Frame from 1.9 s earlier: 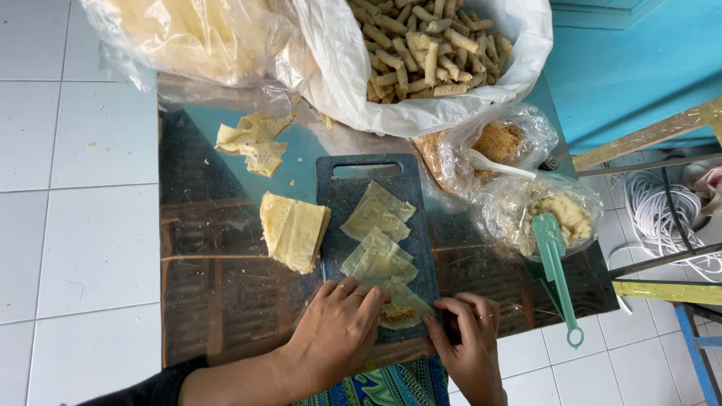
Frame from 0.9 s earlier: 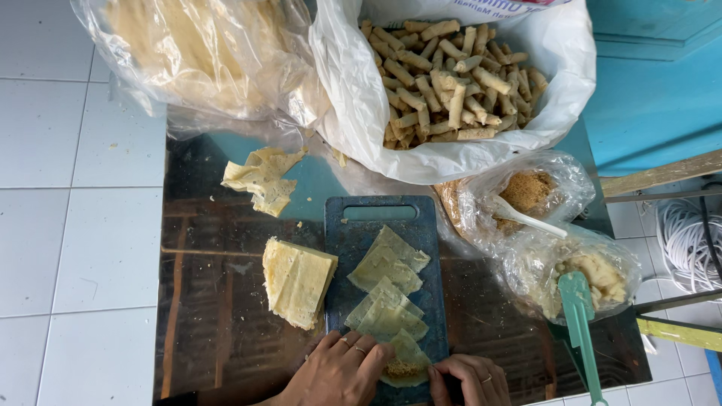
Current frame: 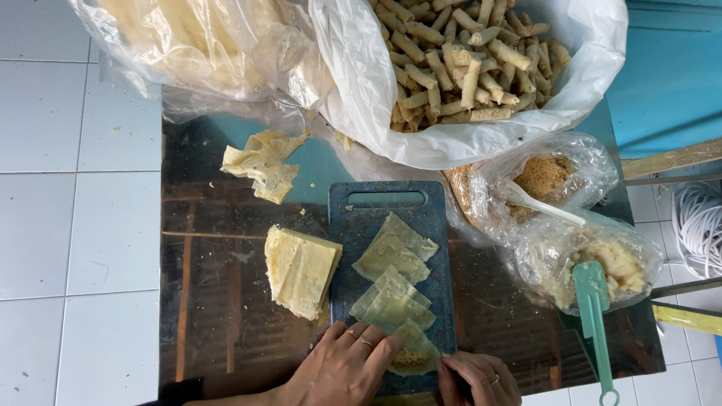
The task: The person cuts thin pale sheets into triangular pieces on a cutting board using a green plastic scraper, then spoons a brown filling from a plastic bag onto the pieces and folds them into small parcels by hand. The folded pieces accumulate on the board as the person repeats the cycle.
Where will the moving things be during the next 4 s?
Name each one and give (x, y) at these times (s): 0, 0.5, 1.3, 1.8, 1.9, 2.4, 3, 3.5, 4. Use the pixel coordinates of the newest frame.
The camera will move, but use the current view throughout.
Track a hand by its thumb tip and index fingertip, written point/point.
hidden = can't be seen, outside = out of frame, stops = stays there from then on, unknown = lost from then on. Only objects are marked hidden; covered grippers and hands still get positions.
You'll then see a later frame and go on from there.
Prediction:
thin pale pastry wrapper: (411, 351) (413, 350) (408, 354) (412, 354) (411, 352) (411, 347) (410, 340) (412, 334) (414, 330)
left hand: (378, 361)/(395, 336) (382, 363)/(396, 340) (369, 385)/(392, 350) (384, 372)/(395, 352) (383, 367)/(400, 341) (400, 357)/(402, 329) (399, 344)/(390, 336) (399, 345)/(397, 329) (395, 341)/(396, 328)
right hand: (442, 366)/(451, 357) (444, 371)/(453, 357) (425, 375)/(434, 363) (412, 385)/(421, 360) (418, 375)/(420, 357) (422, 356)/(428, 343) (424, 347)/(423, 336) (423, 341)/(427, 329) (418, 341)/(423, 330)

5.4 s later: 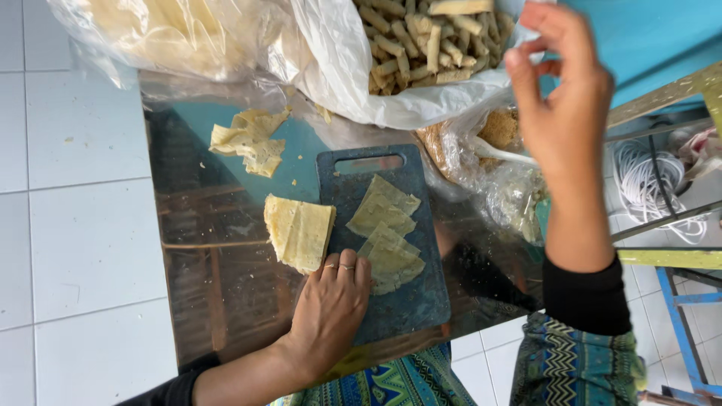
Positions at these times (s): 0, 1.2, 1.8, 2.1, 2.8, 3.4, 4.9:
white plastic spoon: (502, 155) (503, 150) (447, 205) (402, 244) (405, 259) (509, 167) (506, 145)
left hand: (354, 287)/(353, 266) (357, 285)/(353, 262) (358, 279)/(357, 253) (359, 282)/(360, 251) (363, 285)/(364, 256) (350, 288)/(365, 261) (370, 297)/(379, 261)
right hand: (517, 67)/(521, 41) (506, 145)/(506, 143) (461, 203)/(460, 197) (413, 241)/(412, 232) (422, 258)/(421, 251) (523, 174)/(528, 168) (421, 275)/(422, 262)

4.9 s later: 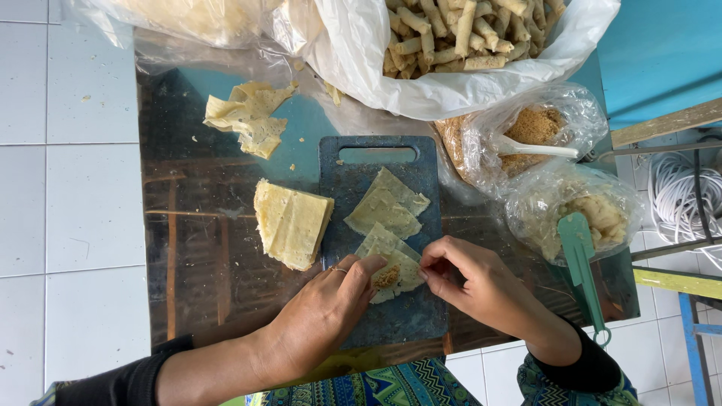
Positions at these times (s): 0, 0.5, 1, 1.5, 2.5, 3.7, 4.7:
left hand: (367, 296)/(380, 260) (372, 316)/(393, 268) (361, 314)/(393, 264) (374, 294)/(385, 255) (380, 277)/(382, 263) (370, 279)/(379, 264) (370, 277)/(377, 247)
right hand: (423, 279)/(427, 265) (410, 292)/(409, 271) (407, 301)/(394, 281) (395, 288)/(393, 272) (405, 278)/(404, 267) (407, 276)/(400, 260) (409, 265)/(398, 249)

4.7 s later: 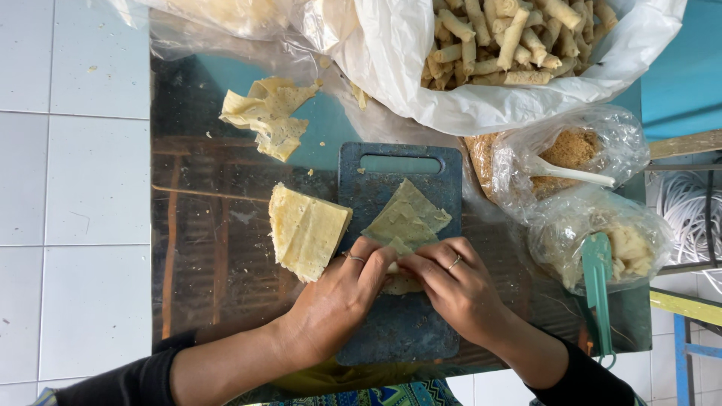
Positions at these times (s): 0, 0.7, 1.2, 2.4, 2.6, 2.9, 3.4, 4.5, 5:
white plastic spoon: (569, 174) (569, 174) (569, 174) (569, 174) (569, 174) (569, 174) (569, 174) (527, 148) (534, 144)
thin pale pastry wrapper: (397, 265) (402, 246) (404, 240) (412, 235) (416, 230) (435, 199) (649, 19) hidden hidden
thin pale pastry wrapper: (402, 282) (402, 282) (402, 282) (402, 282) (402, 282) (402, 282) (414, 283) (421, 282) (403, 265)
left hand: (377, 284)/(387, 254) (384, 278)/(386, 248) (379, 273)/(387, 251) (378, 263)/(392, 255) (375, 261)/(394, 254) (379, 264)/(397, 254) (397, 269)/(396, 252) (403, 256)/(396, 232) (363, 242)/(362, 208)
right hand: (417, 274)/(408, 258) (415, 259)/(405, 229) (422, 238)/(425, 211) (422, 244)/(427, 230) (428, 238)/(430, 226) (449, 212)/(448, 194) (611, 55)/(647, 53) (531, 145)/(526, 138) (552, 139)/(544, 135)

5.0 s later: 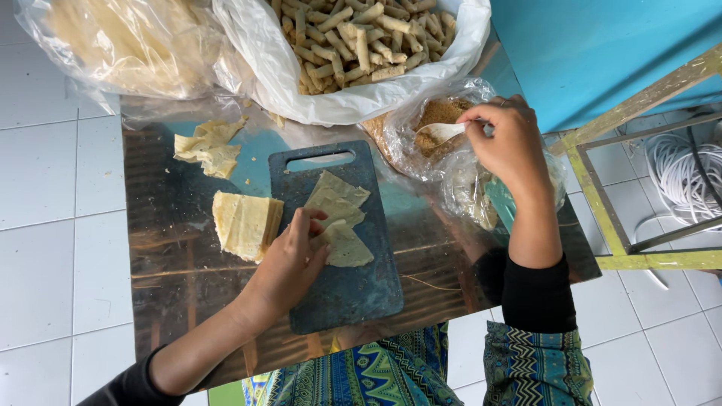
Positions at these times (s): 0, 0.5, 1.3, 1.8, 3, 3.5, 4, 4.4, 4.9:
white plastic spoon: (453, 131) (448, 184) (376, 252) (384, 255) (452, 144) stops
left hand: (328, 248)/(320, 217) (342, 270)/(336, 238) (365, 278)/(350, 242) (351, 281)/(340, 239) (335, 317)/(347, 284) (331, 322)/(352, 282) (341, 284)/(350, 265) (356, 265)/(352, 257) (352, 271)/(352, 259)
right hand: (469, 124)/(463, 122) (475, 180)/(469, 171) (412, 258)/(407, 248) (416, 256)/(411, 249) (387, 272)/(398, 260) (382, 270)/(391, 261) (369, 287)/(367, 268) (372, 266)/(374, 246) (378, 265)/(376, 251)

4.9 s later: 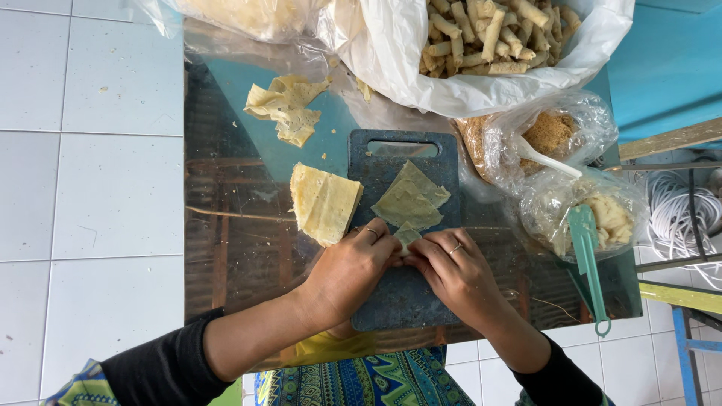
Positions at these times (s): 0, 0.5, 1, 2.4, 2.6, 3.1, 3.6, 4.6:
thin pale pastry wrapper: (405, 247) (405, 247) (405, 241) (432, 212) (582, 139) hidden hidden hidden
thin pale pastry wrapper: (411, 196) (411, 196) (411, 196) (411, 196) (411, 196) (411, 196) (411, 196) (450, 173)
left hand: (390, 261)/(392, 249) (390, 252)/(388, 245) (395, 241)/(388, 239) (406, 245)/(405, 209) (413, 258)/(415, 229) (399, 264)/(403, 226) (397, 270)/(399, 239) (398, 272)/(398, 211)
right hand: (414, 259)/(417, 246) (414, 255)/(415, 245) (415, 242)/(421, 233) (450, 224)/(458, 209) (585, 153)/(604, 163) (420, 188)/(439, 195) (414, 236)/(413, 216) (471, 164)/(467, 160)

